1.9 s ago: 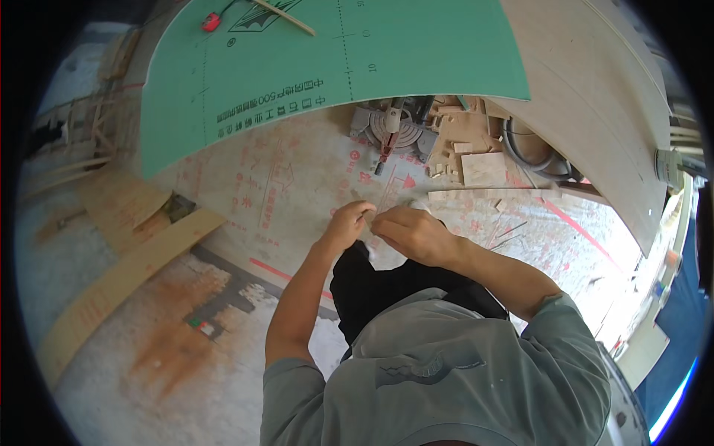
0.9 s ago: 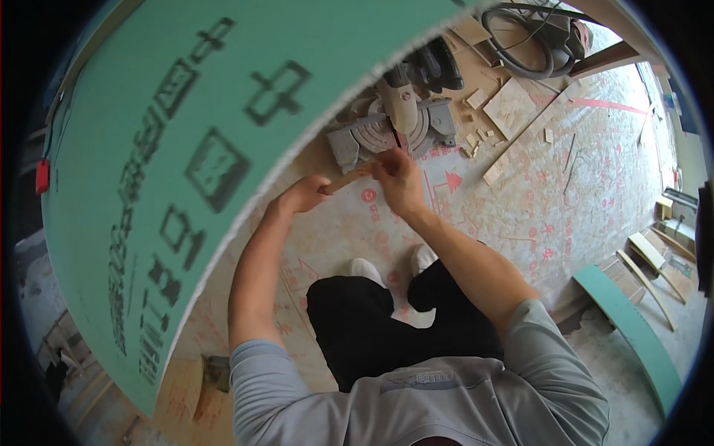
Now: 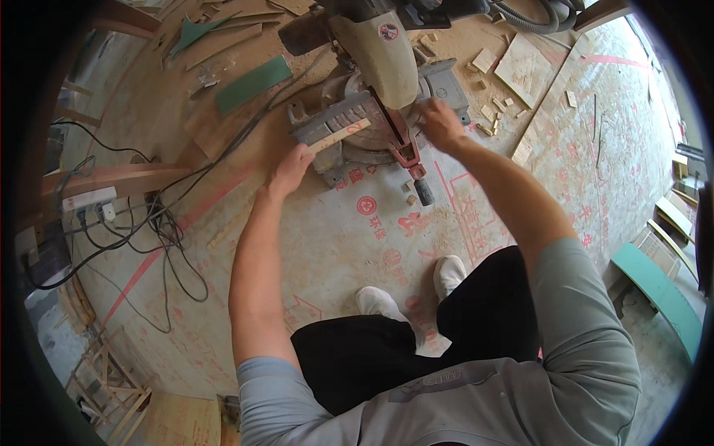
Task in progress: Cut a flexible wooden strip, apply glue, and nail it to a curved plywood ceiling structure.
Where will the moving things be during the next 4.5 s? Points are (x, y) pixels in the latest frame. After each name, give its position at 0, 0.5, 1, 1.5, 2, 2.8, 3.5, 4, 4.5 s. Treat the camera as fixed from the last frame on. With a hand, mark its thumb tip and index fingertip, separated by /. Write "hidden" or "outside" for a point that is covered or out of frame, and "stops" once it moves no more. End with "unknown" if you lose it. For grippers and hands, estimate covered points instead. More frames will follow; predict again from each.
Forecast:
miter saw: (379, 58) (386, 60) (393, 67) (407, 104) (412, 107) (420, 105) (422, 105) (425, 105) (427, 109)
left hand: (312, 154)/(306, 154) (326, 149)/(322, 141) (324, 147)/(307, 146) (322, 137)/(301, 140) (328, 131)/(301, 131) (332, 131)/(302, 133) (331, 129)/(302, 132) (330, 130)/(305, 132) (331, 129)/(309, 131)
right hand: (421, 123)/(418, 111) outside outside outside/(453, 15) (499, 51)/(480, 49) (502, 53)/(484, 49) (502, 57)/(480, 54) (501, 65)/(481, 60) (499, 84)/(483, 74)

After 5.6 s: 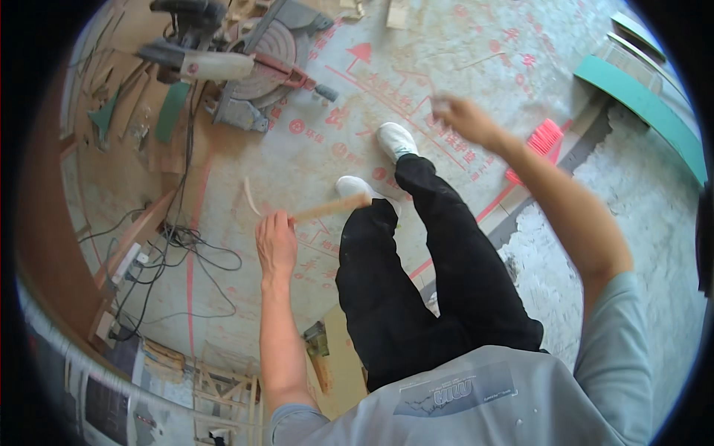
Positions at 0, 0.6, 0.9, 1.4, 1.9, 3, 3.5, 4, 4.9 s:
kerfed flexible wooden strip: (288, 219) (531, 204) (643, 91) hidden hidden hidden hidden hidden hidden
left hand: (290, 222)/(286, 218) (658, 285)/(680, 266) unknown
right hand: (434, 113)/(430, 104) (543, 155)/(504, 165) (626, 60)/(610, 39) unknown

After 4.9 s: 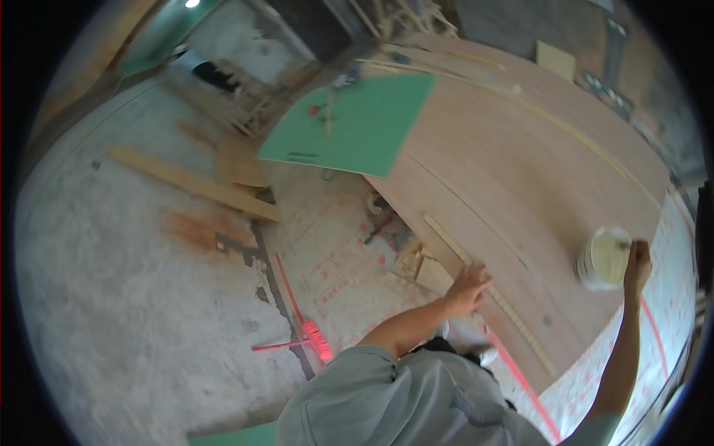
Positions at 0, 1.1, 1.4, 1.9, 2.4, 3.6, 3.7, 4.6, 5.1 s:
glue brush with yellow handle: (627, 245) (622, 272) (618, 270) (619, 276) (614, 272) (532, 383) (531, 381) (526, 366) (541, 387)
left hand: (482, 300)/(490, 279) (482, 301)/(493, 278) (482, 300)/(493, 276) (484, 305)/(495, 282) (478, 290)/(487, 274) (498, 305)/(511, 299) (497, 305)/(512, 298) (481, 328)/(509, 317) (482, 326)/(509, 317)
right hand: (634, 243)/(633, 246) (630, 292)/(625, 292) (622, 294)/(622, 291) (623, 301)/(618, 295) (620, 294)/(613, 288) (526, 399)/(529, 393) (524, 396)/(527, 391) (517, 371)/(522, 367) (532, 389)/(535, 385)

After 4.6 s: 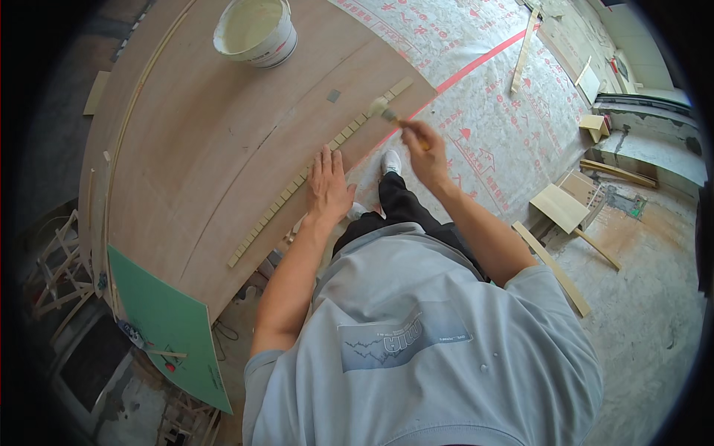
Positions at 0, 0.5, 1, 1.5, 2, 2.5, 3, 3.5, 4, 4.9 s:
glue brush with yellow handle: (398, 122) (427, 97) (440, 89) (436, 96) (442, 91) (453, 71) (247, 20) (244, 23) outside outside
left hand: (352, 185)/(336, 151) (350, 184)/(335, 151) (350, 185)/(335, 152) (348, 185)/(336, 154) (345, 182)/(333, 152) (350, 180)/(337, 146) (364, 182)/(346, 145) (368, 182)/(349, 144) (369, 183)/(351, 144) (362, 189)/(344, 149)
right hand: (405, 133)/(399, 126) (430, 108)/(424, 103) (448, 94)/(442, 91) (435, 110)/(430, 103) (445, 106)/(440, 98) (473, 77)/(464, 75) (249, 15)/(249, 14) (243, 24)/(246, 23) outside outside

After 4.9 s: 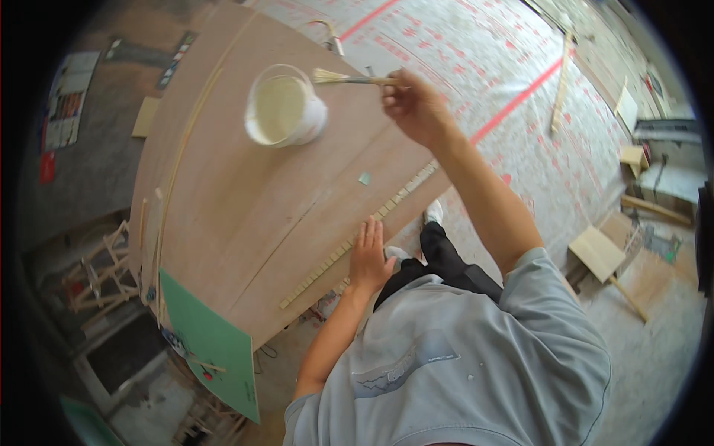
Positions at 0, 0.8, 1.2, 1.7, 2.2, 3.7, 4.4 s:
glue brush with yellow handle: (359, 79) (482, 147) (487, 143) (477, 152) (467, 155) (481, 169) (417, 207)
right hand: (405, 73)/(398, 79) (495, 145)/(487, 146) (496, 140)/(489, 144) (493, 143)/(487, 149) (483, 145)/(476, 152) (490, 178)/(489, 177) (424, 216)/(422, 212)

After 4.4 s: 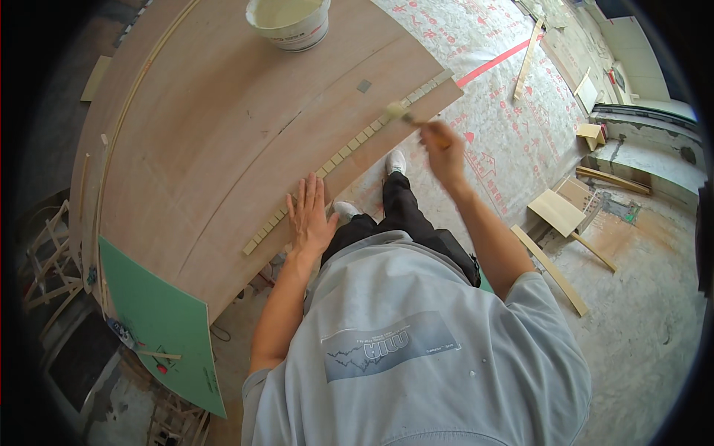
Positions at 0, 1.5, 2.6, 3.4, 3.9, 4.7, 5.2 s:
glue brush with yellow handle: (415, 122) (461, 93) (382, 156) (298, 11) outside (355, 0) (345, 192)
left hand: (335, 215)/(319, 179) (337, 213)/(320, 177) (334, 210)/(318, 180) (320, 267)/(317, 270) (306, 246)/(298, 242) (286, 229)/(280, 215) (299, 234)/(287, 211)
right hand: (423, 130)/(420, 128) (469, 101)/(464, 100) (392, 162)/(388, 156) (283, 9)/(295, 3) outside (398, 12)/(384, 19) (355, 202)/(350, 193)

